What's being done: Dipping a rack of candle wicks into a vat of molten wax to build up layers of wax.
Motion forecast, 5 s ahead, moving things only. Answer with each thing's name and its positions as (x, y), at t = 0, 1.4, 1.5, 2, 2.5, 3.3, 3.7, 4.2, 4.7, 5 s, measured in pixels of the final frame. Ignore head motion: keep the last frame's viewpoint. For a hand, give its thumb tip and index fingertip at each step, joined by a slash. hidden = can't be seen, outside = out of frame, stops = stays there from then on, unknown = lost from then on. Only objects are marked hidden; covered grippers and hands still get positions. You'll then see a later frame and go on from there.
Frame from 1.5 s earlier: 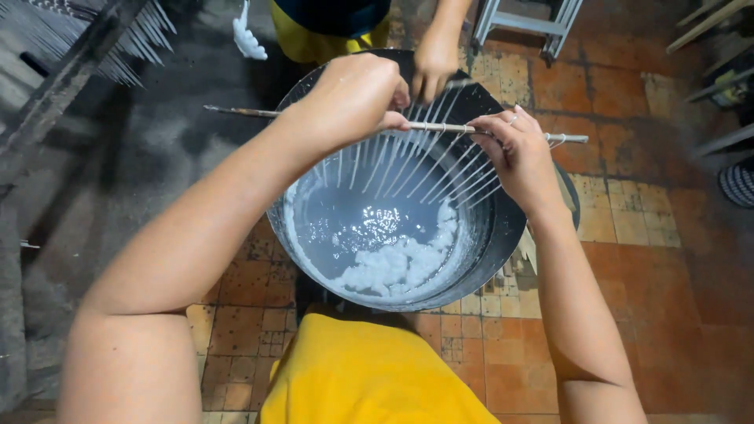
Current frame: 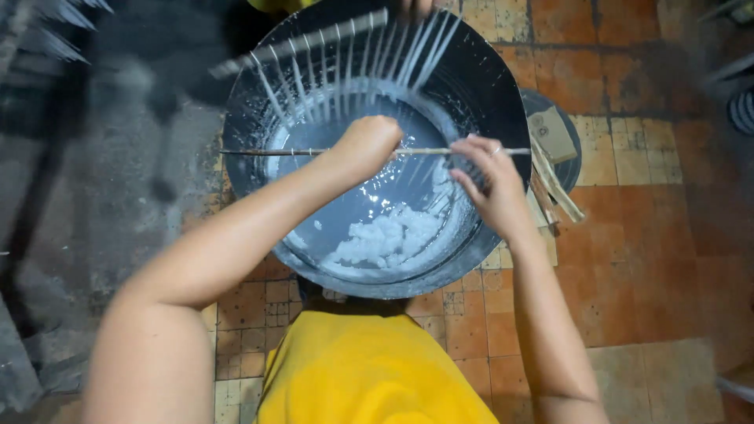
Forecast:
wooden rod with hanging candle wicks: (377, 151) (359, 174) (358, 167) (368, 105) (346, 123) (331, 135) (329, 149) (365, 172) (371, 154) (362, 142)
left hand: (394, 157)/(388, 151) (363, 174)/(361, 176) (361, 163)/(359, 165) (369, 109)/(364, 106) (371, 118)/(369, 129) (382, 145)/(373, 129) (373, 156)/(368, 152) (378, 180)/(370, 176) (370, 156)/(367, 153) (360, 142)/(359, 143)
right hand: (451, 175)/(450, 153) (402, 205)/(405, 193) (407, 202)/(409, 188) (492, 108)/(494, 97) (520, 125)/(529, 93) (513, 135)/(523, 124) (505, 152)/(513, 143) (514, 164)/(526, 190) (452, 194)/(447, 175) (419, 188)/(416, 171)

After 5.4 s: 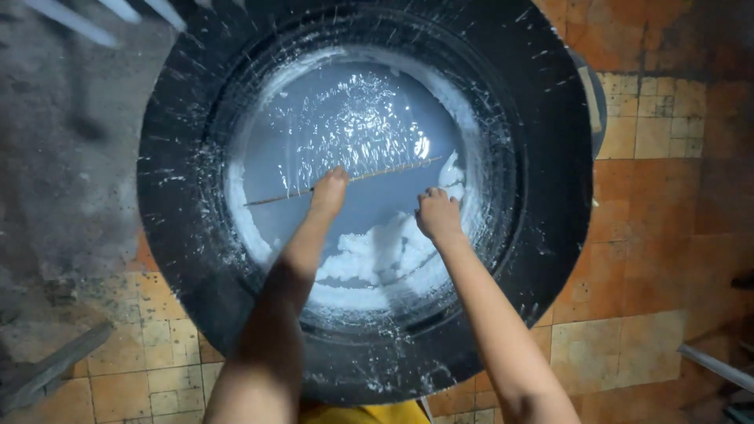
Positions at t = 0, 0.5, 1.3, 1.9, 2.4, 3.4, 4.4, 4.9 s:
wooden rod with hanging candle wicks: (345, 181) (344, 182) (340, 229) outside (366, 193) (344, 169) (351, 276) outside
left hand: (341, 182)/(342, 183) (342, 181)/(342, 185) (357, 206)/(350, 200) outside (371, 194)/(368, 194) (342, 168)/(344, 171) (357, 232)/(374, 229) (424, 409)/outside
right hand: (418, 213)/(420, 202) (418, 223)/(421, 225) (517, 262)/(542, 244) outside (522, 363)/(542, 351) (397, 213)/(399, 190) (569, 318)/(595, 306) unknown

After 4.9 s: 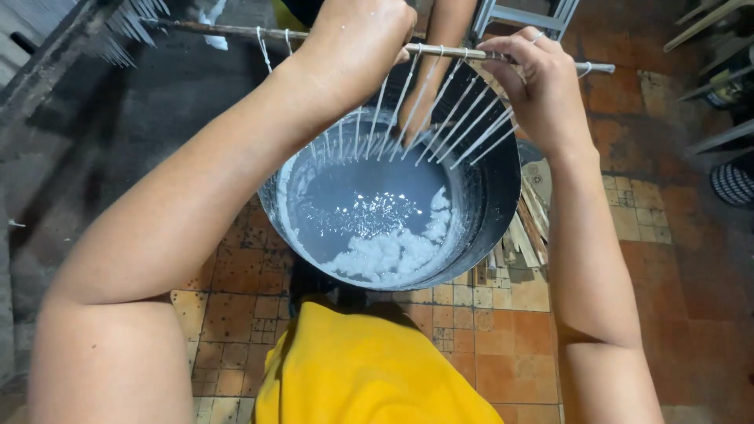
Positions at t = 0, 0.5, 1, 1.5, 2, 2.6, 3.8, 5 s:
wooden rod with hanging candle wicks: (383, 47) (392, 70) (395, 101) (375, 133) (364, 155) (358, 182) (389, 37) outside
left hand: (396, 43)/(384, 46) (396, 77)/(373, 73) (384, 110)/(375, 106) (367, 140)/(363, 134) (354, 157)/(353, 156) (350, 187)/(349, 186) (379, 45)/(370, 37) outside
right hand: (485, 59)/(481, 47) (490, 81)/(485, 68) (488, 120)/(486, 97) (436, 142)/(437, 133) (406, 161)/(407, 156) (396, 188)/(398, 185) (525, 54)/(550, 17) (123, 241)/(120, 234)

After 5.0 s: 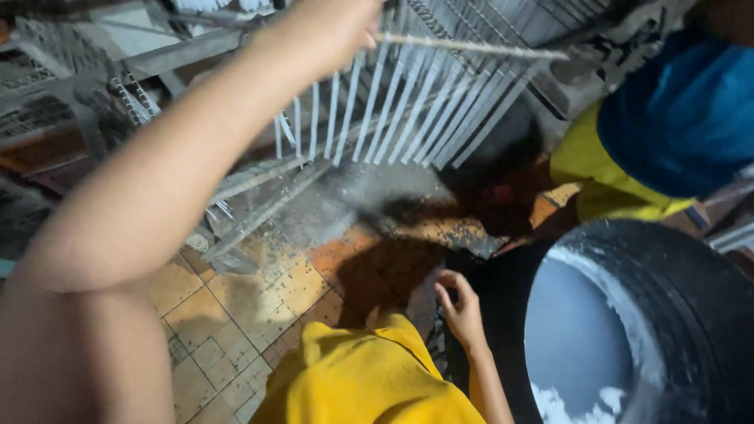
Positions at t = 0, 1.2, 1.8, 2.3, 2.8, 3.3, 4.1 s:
wooden rod with hanging candle wicks: (365, 38) (335, 17) (302, 74) (292, 77) (295, 72) (287, 65) (291, 40)
left hand: (367, 44)/(367, 40) (329, 29)/(327, 39) (304, 87)/(299, 91) (299, 91)/(294, 94) (293, 98)/(282, 107) (306, 135)/(299, 142) (353, 61)/(348, 63)
right hand: (440, 287)/(439, 280) (423, 146)/(416, 142) (404, 134)/(394, 130) (403, 140)/(395, 136) (359, 128)/(353, 118) (317, 131)/(311, 113) (412, 69)/(414, 64)

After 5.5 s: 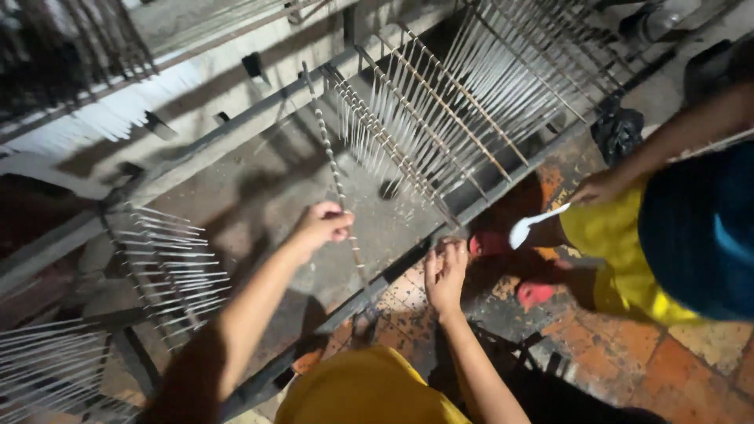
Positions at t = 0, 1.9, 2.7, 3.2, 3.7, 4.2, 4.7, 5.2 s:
wooden rod with hanging candle wicks: (335, 177) outside outside outside outside outside outside outside
left hand: (352, 217)/(342, 212) outside outside outside outside outside outside outside
right hand: (429, 252)/(437, 244) outside outside outside outside outside outside outside

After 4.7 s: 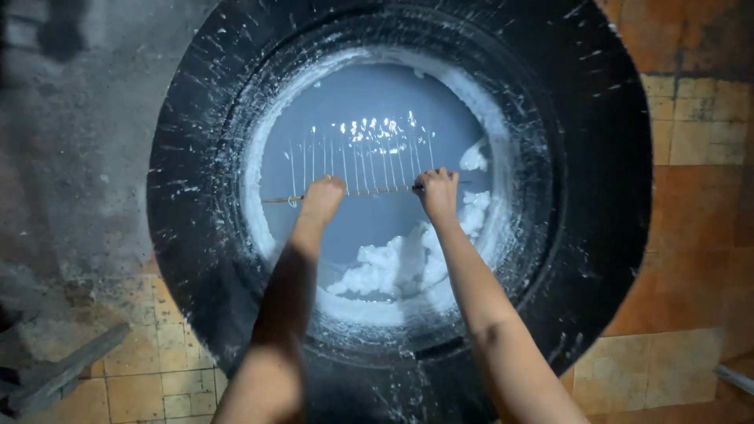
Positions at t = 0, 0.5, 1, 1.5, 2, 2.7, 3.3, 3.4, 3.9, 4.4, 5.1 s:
wooden rod with hanging candle wicks: (365, 192) (361, 189) (364, 173) (418, 290) hidden hidden hidden hidden hidden hidden outside
left hand: (333, 190)/(337, 193) (331, 186)/(333, 194) (330, 165)/(331, 173) (264, 261)/(255, 277) unknown
right hand: (417, 192)/(421, 187) (409, 190)/(413, 185) (422, 174)/(427, 169) (657, 342)/(703, 282) unknown

